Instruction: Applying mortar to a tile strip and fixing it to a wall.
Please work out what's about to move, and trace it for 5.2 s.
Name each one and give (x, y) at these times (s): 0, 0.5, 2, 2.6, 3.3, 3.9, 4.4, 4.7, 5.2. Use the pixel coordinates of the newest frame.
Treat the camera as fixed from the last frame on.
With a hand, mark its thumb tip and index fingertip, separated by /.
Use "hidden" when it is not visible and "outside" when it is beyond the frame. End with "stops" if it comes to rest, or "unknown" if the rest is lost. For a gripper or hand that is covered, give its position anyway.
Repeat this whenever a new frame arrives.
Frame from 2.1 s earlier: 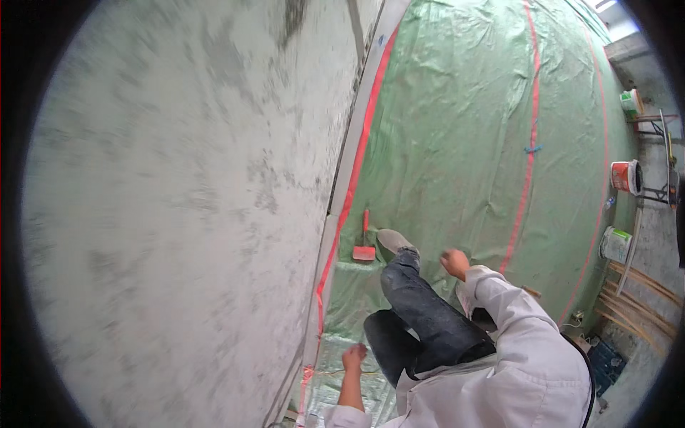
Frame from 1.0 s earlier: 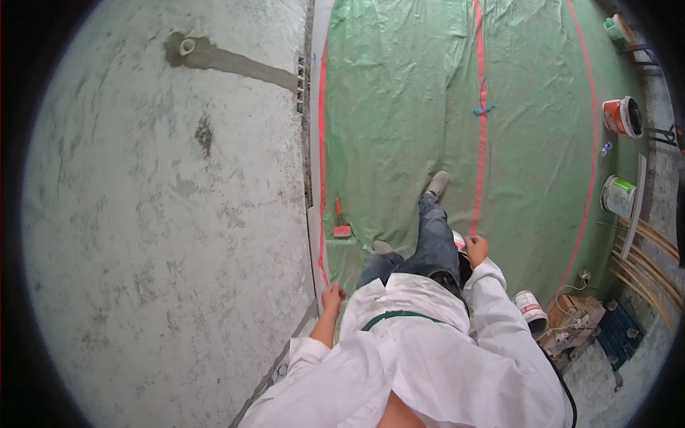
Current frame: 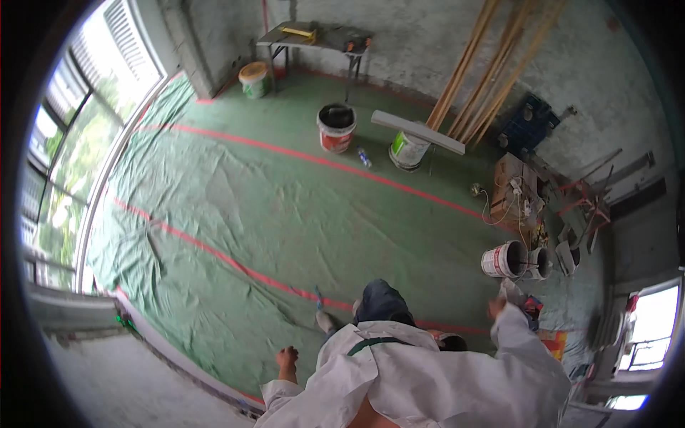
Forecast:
long grey tile strip: (418, 131) (418, 131) (398, 135) (380, 166) (356, 379) outside outside outside outside
left hand: (282, 347)/(286, 349) (326, 216)/(327, 219) (409, 164)/(407, 172) (394, 172)/(388, 179) (352, 376)/(352, 363) outside outside outside outside
right hand: (471, 296)/(474, 301) (419, 250)/(422, 252) (416, 145)/(410, 132) (407, 167)/(385, 160) (331, 340)/(322, 345) outside (264, 420)/(263, 420) (265, 414)/(267, 416) (262, 410)/(262, 412)

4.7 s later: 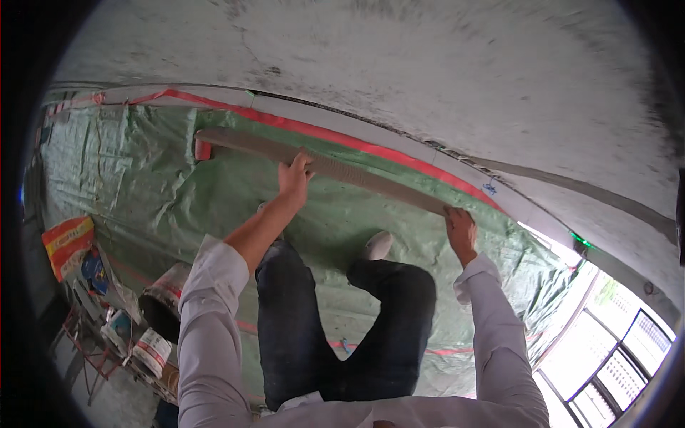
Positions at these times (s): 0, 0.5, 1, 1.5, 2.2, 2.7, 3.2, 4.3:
long grey tile strip: (330, 169) (355, 131) (356, 126) (356, 119) (371, 124) (373, 124) (356, 113) (356, 115)
left hand: (309, 153)/(305, 150) (338, 121)/(341, 124) (333, 111)/(335, 116) (336, 102)/(335, 108) (312, 95)/(314, 94) (312, 90)/(311, 90) (307, 98)/(309, 96) (320, 104)/(327, 107)
right hand: (451, 218)/(449, 208) (447, 178)/(448, 171) (441, 162)/(444, 156) (444, 154)/(448, 149) (438, 150)/(446, 152) (439, 144)/(443, 150) (440, 145)/(443, 145) (446, 159)/(453, 152)

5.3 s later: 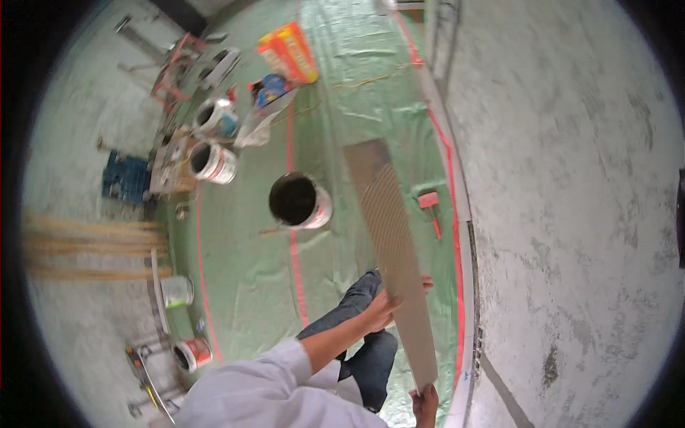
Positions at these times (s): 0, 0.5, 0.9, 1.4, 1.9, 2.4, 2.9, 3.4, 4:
long grey tile strip: (399, 262) (309, 169) (178, 169) (234, 233) (239, 232) (238, 234) (236, 242) (243, 247) (244, 247)
trowel with wooden handle: (273, 230) (273, 230) (273, 230) (288, 218) (299, 217) (302, 223) (311, 237) (302, 195) (288, 192)
left hand: (402, 288)/(417, 274) (235, 237)/(265, 206) (166, 208)/(188, 196) (211, 248)/(231, 256) (222, 238)/(241, 247) (220, 234)/(240, 245) (222, 240)/(240, 250) (223, 254)/(241, 262) (221, 256)/(240, 265)
right hand: (430, 383)/(425, 378) (343, 332)/(345, 335) (302, 234)/(308, 244) (280, 227)/(290, 226) (298, 221)/(299, 231) (298, 233)/(302, 233) (302, 245)/(308, 244) (296, 199)/(303, 204) (285, 199)/(289, 203)

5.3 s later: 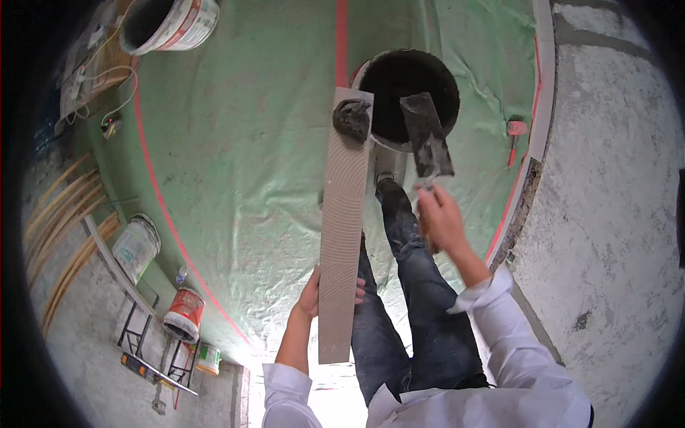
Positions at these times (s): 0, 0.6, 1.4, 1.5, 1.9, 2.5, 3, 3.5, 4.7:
long grey tile strip: (342, 225) (335, 225) (336, 244) (341, 242) (338, 241) (324, 238) (328, 234) (328, 269) (326, 236)
trowel with wooden handle: (431, 163) (404, 92) (425, 228) (388, 221) (436, 191) (408, 99) (428, 116) (423, 307) (404, 96)
left hand: (315, 263)/(355, 269) (311, 278)/(352, 285) (314, 299)/(348, 300) (315, 297)/(349, 299) (311, 304)/(348, 309) (304, 325)/(339, 328) (300, 317)/(337, 322) (308, 308)/(341, 305) (294, 348)/(331, 347)
right hand: (419, 189)/(416, 196) (396, 89)/(401, 100) (393, 265)/(395, 250) (372, 262)/(378, 249) (425, 223)/(426, 223) (408, 93)/(409, 102) (427, 129)/(425, 141) (377, 328)/(384, 310) (394, 97)/(398, 108)

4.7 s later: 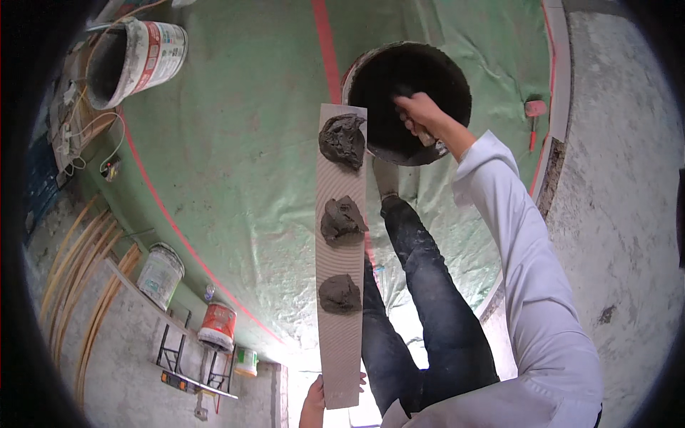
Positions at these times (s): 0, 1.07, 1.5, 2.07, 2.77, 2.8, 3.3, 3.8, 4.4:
long grey tile strip: (340, 259) (341, 319) (347, 322) (346, 302) (334, 271) (338, 267) (335, 264) (348, 323) (348, 372)
trowel with wooden handle: (405, 98) (447, 366) (386, 378) (469, 305) (398, 134) (401, 131) (412, 101) (477, 310) (402, 406)
left hand: (318, 374)/(355, 367) (329, 360)/(361, 357) (334, 356)/(367, 354) (326, 371)/(355, 356) (316, 396)/(354, 382) (316, 396)/(355, 382) (315, 394)/(352, 379) (331, 379)/(354, 363) (336, 386)/(358, 376)
right hand: (393, 101)/(401, 113) (435, 393)/(431, 375) (371, 399)/(378, 391) (456, 331)/(463, 327) (392, 136)/(404, 147) (393, 132)/(406, 144) (424, 124)/(431, 118) (480, 340)/(471, 328) (394, 421)/(402, 416)

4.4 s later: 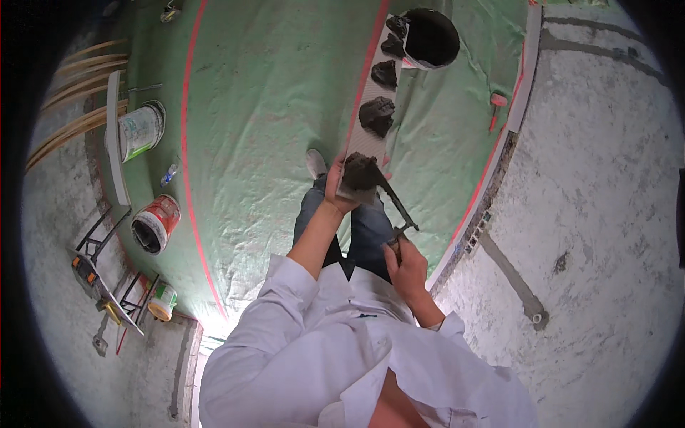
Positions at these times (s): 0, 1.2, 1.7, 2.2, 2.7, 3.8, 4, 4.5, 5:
long grey tile strip: (377, 112) (389, 107) (395, 111) (397, 102) (391, 104) (392, 102) (384, 103) (388, 100) (386, 95)
trowel with wooden handle: (400, 214) (406, 216) (340, 209) (427, 203) (430, 193) (436, 183) (415, 133) (454, 121) (442, 59)
left hand: (346, 150)/(372, 141) (368, 159)/(390, 149) (369, 163)/(390, 151) (364, 149)/(383, 145) (360, 152)/(376, 147) (361, 152)/(376, 145) (354, 153)/(372, 146) (353, 151)/(374, 139) (352, 164)/(373, 154)
right hand: (385, 250)/(395, 243) (440, 222)/(422, 241) (374, 202)/(362, 230) (452, 211)/(446, 228) (457, 201)/(448, 220) (458, 197)/(453, 210) (436, 145)/(426, 162) (462, 125)/(451, 140) (441, 74)/(443, 76)

